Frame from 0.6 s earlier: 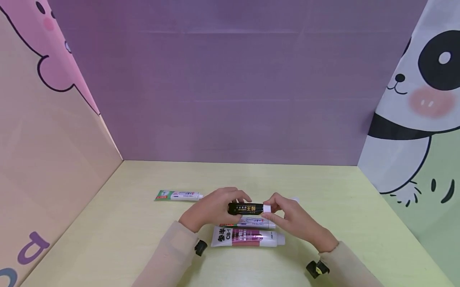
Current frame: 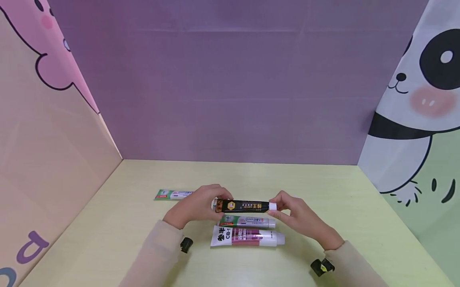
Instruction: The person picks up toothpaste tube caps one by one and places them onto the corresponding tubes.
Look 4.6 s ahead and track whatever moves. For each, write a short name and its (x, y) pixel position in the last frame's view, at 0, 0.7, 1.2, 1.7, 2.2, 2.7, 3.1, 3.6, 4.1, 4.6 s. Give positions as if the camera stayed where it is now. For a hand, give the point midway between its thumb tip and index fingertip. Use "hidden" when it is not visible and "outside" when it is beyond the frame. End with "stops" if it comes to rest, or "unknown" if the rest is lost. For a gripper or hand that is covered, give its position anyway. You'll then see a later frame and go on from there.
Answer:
left hand: (222, 206) (226, 203) (226, 203) (228, 205) (228, 206) (228, 206) (225, 205) (206, 198) (188, 196) (183, 195)
right hand: (263, 209) (263, 206) (263, 206) (263, 209) (263, 211) (262, 211) (264, 209) (270, 207) (275, 204) (279, 201)

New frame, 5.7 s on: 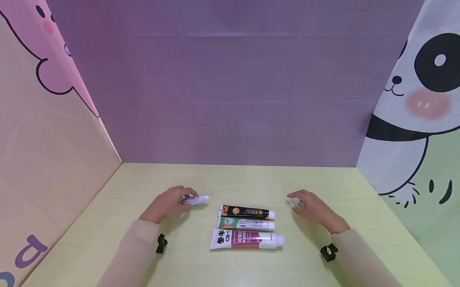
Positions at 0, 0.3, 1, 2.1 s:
green and white toothpaste tube: (189, 200) (191, 200) (195, 202) (210, 209)
small white toothpaste cap: (295, 203) (295, 203) (294, 204) (284, 206)
left hand: (189, 200) (192, 200) (195, 201) (211, 207)
right hand: (282, 201) (283, 204) (285, 204) (273, 205)

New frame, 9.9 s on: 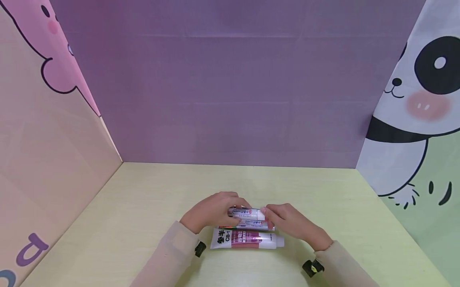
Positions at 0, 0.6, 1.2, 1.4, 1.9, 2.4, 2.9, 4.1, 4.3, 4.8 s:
green and white toothpaste tube: (238, 213) (238, 213) (238, 213) (238, 213) (238, 214) (238, 212) (240, 211) (247, 207) (247, 204) (246, 198)
small white toothpaste cap: (261, 214) (262, 215) (262, 214) (262, 214) (261, 214) (261, 213) (264, 212) (277, 208) (276, 204) (273, 199)
left hand: (237, 213) (238, 213) (238, 213) (237, 213) (237, 214) (238, 212) (241, 211) (224, 206) (224, 203) (225, 196)
right hand: (258, 215) (260, 213) (255, 215) (255, 216) (255, 215) (255, 213) (253, 214) (267, 209) (265, 206) (263, 199)

